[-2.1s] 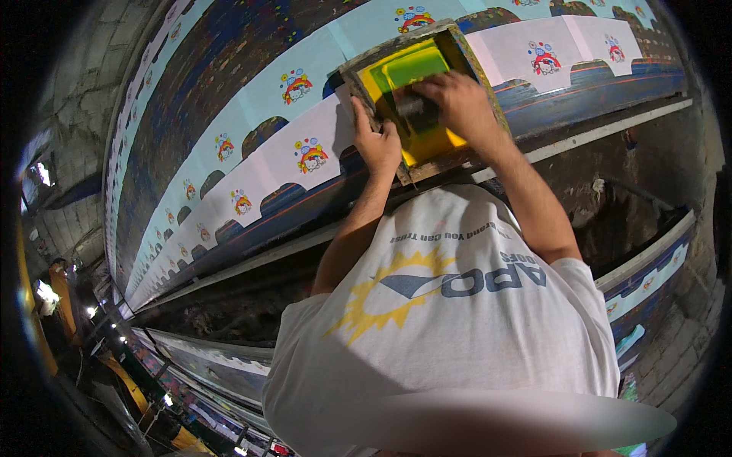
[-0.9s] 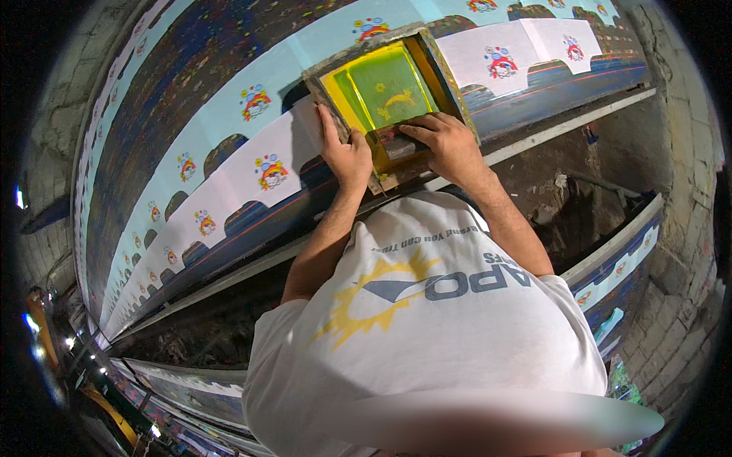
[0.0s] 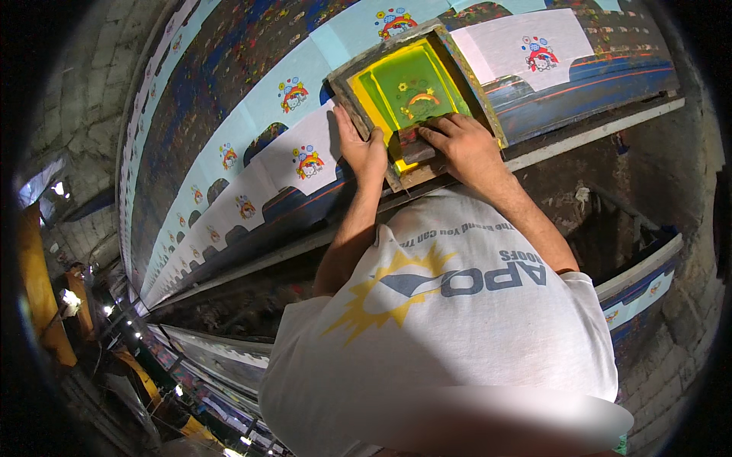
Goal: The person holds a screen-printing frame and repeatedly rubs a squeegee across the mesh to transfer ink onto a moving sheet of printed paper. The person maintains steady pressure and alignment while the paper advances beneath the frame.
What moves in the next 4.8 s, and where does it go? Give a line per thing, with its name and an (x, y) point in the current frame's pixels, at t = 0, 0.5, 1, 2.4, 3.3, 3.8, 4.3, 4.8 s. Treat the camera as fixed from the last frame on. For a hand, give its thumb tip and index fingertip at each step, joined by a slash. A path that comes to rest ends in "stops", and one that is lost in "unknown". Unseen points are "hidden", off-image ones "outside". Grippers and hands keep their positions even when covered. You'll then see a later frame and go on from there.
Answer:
wooden screen-printing frame with yellow-green mesh: (416, 103) (414, 102) (419, 100) (503, 62) (504, 65) (510, 61) (520, 66) (518, 62)
small dark wooden squeegee: (421, 142) (425, 144) (394, 73) (524, 103) (546, 95) (531, 64) (502, 18) (546, 95)
left hand: (377, 129)/(335, 107) (376, 128)/(339, 105) (379, 126)/(342, 102) (470, 80)/(434, 44) (480, 79)/(443, 51) (487, 76)/(453, 44) (488, 71)/(458, 43) (488, 70)/(458, 43)
right hand: (442, 149)/(426, 130) (451, 154)/(427, 134) (413, 75)/(395, 61) (548, 121)/(531, 90) (562, 111)/(550, 85) (551, 77)/(534, 55) (520, 20)/(503, 4) (567, 106)/(547, 83)

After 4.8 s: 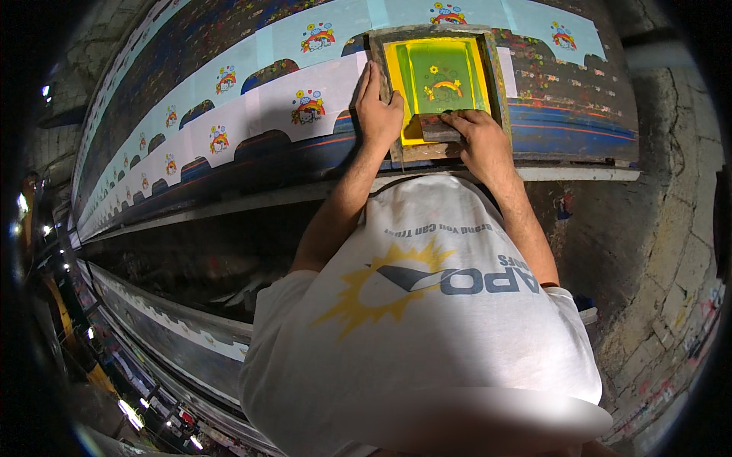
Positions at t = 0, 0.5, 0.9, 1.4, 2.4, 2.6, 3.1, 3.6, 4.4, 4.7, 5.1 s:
wooden screen-printing frame with yellow-green mesh: (439, 94) (440, 90) (441, 91) (441, 91) (441, 91) (441, 91) (434, 92) (437, 84) (598, 130) (606, 128) (620, 108)
small dark wooden squeegee: (443, 127) (443, 139) (445, 139) (448, 138) (448, 138) (448, 138) (435, 139) (446, 139) (600, 172) (606, 170) (625, 148)
left hand: (395, 93)/(372, 63) (395, 91)/(371, 62) (440, 149)/(463, 129) (424, 242)/(469, 218) (439, 245)/(453, 222) (371, 110)/(403, 93) (377, 110)/(357, 94) (390, 112)/(368, 87) (574, 159)/(562, 129) (585, 153)/(570, 127) (598, 131)/(584, 104)
right hand: (465, 143)/(447, 115) (452, 159)/(447, 128) (423, 219)/(408, 191) (345, 289)/(330, 280) (461, 251)/(416, 193) (532, 230)/(497, 207) (495, 120)/(499, 102) (496, 121)/(502, 94) (633, 146)/(619, 130) (634, 147)/(622, 130) (653, 125)/(634, 109)

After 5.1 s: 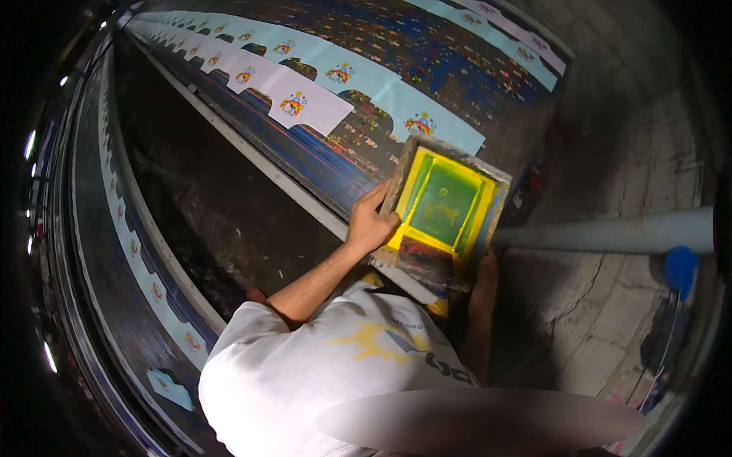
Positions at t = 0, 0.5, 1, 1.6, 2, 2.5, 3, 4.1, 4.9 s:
wooden screen-printing frame with yellow-green mesh: (441, 211) (386, 244) (395, 214) (438, 180) (434, 146) (433, 145) (479, 111) (525, 72) (544, 56)
small dark wooden squeegee: (426, 257) (412, 281) (427, 250) (471, 211) (466, 181) (462, 185) (506, 148) (543, 107) (561, 81)
left hand: (393, 213)/(390, 179) (358, 285)/(327, 270) (373, 259)/(342, 246) (428, 228)/(394, 225) (419, 188)/(386, 183) (414, 190)/(382, 181) (467, 152)/(441, 144) (509, 98)/(489, 85) (543, 73)/(527, 65)
right hand: (486, 255)/(479, 238) (446, 231)/(435, 216) (452, 201)/(443, 182) (481, 167)/(465, 150) (480, 145)/(469, 124) (484, 151)/(474, 128) (520, 112)/(505, 97) (559, 84)/(548, 73) (566, 62)/(554, 56)

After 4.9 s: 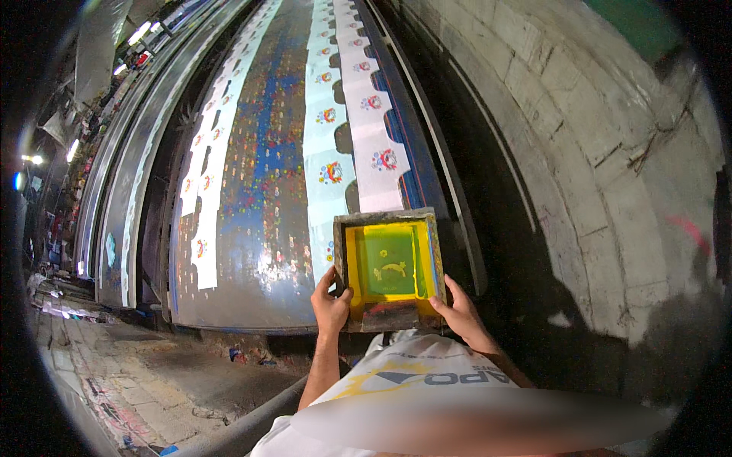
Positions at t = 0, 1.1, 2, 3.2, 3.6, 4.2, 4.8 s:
wooden screen-printing frame with yellow-green mesh: (390, 270) (422, 296) (400, 285) (403, 252) stops
small dark wooden squeegee: (391, 314) (458, 318) (443, 279) (441, 245) (432, 243) (419, 238) (409, 234)
left hand: (348, 289)/(333, 266) (415, 339)/(388, 340) (421, 321)/(401, 336) (422, 284)/(403, 301) (420, 278)/(399, 294) (416, 275)/(396, 289) (414, 275)/(394, 289)
right hand: (430, 298)/(446, 276) (471, 278)/(457, 256) (427, 245)/(408, 235) (457, 235)/(437, 245) (436, 228)/(424, 239) (420, 223)/(408, 234) (413, 218)/(400, 227)

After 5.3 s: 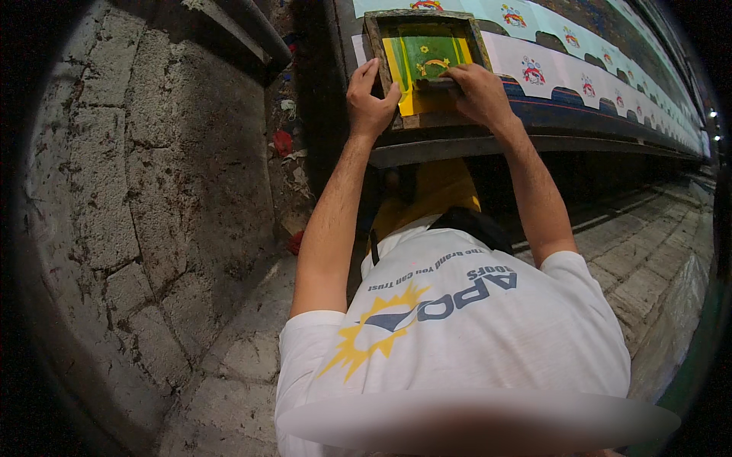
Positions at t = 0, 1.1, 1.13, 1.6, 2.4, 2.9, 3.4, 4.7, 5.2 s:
wooden screen-printing frame with yellow-green mesh: (430, 69) (431, 71) (431, 71) (430, 71) (429, 67) (430, 70) (427, 72) (488, 58) (517, 76)
small dark wooden squeegee: (439, 87) (425, 33) (425, 33) (415, 32) (429, 81) (432, 30) (440, 85) (506, 97) (535, 110)
left hand: (395, 85)/(377, 59) (396, 87)/(378, 62) (396, 87)/(378, 62) (395, 88)/(377, 63) (392, 85)/(376, 62) (392, 88)/(376, 65) (388, 86)/(373, 62) (445, 82)/(428, 57) (484, 93)/(466, 69)
right hand: (459, 92)/(449, 75) (446, 42)/(436, 27) (444, 40)/(434, 26) (432, 39)/(421, 26) (445, 83)/(434, 67) (449, 38)/(440, 21) (458, 94)/(453, 76) (513, 112)/(520, 92) (541, 121)/(545, 105)

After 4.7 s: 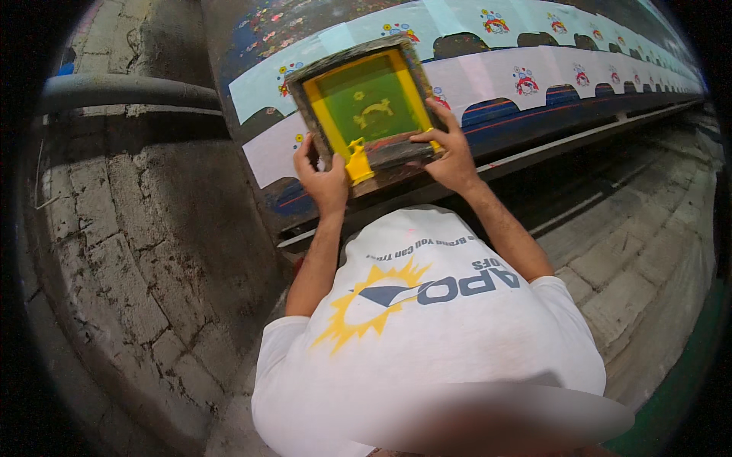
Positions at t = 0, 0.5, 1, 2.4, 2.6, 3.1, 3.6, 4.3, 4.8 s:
wooden screen-printing frame with yellow-green mesh: (371, 112) (420, 108) (416, 106) (425, 107) stops
small dark wooden squeegee: (398, 151) (447, 144) (438, 136) (409, 71) (403, 54) (428, 116) (435, 132) (440, 135) (448, 132)
left hand: (334, 156)/(310, 137) (384, 145)/(359, 125) (381, 138)/(357, 118) (385, 132)/(361, 112) (386, 132)/(363, 111) (387, 132)/(363, 112) (385, 131)/(361, 110) (392, 136)/(368, 117) (392, 125)/(362, 104)
right hand: (411, 162)/(413, 140) (457, 153)/(459, 133) (457, 142)/(447, 126) (423, 77)/(407, 60) (416, 60)/(402, 45) (446, 121)/(429, 107) (454, 141)/(436, 125) (456, 142)/(440, 126) (458, 141)/(459, 114)

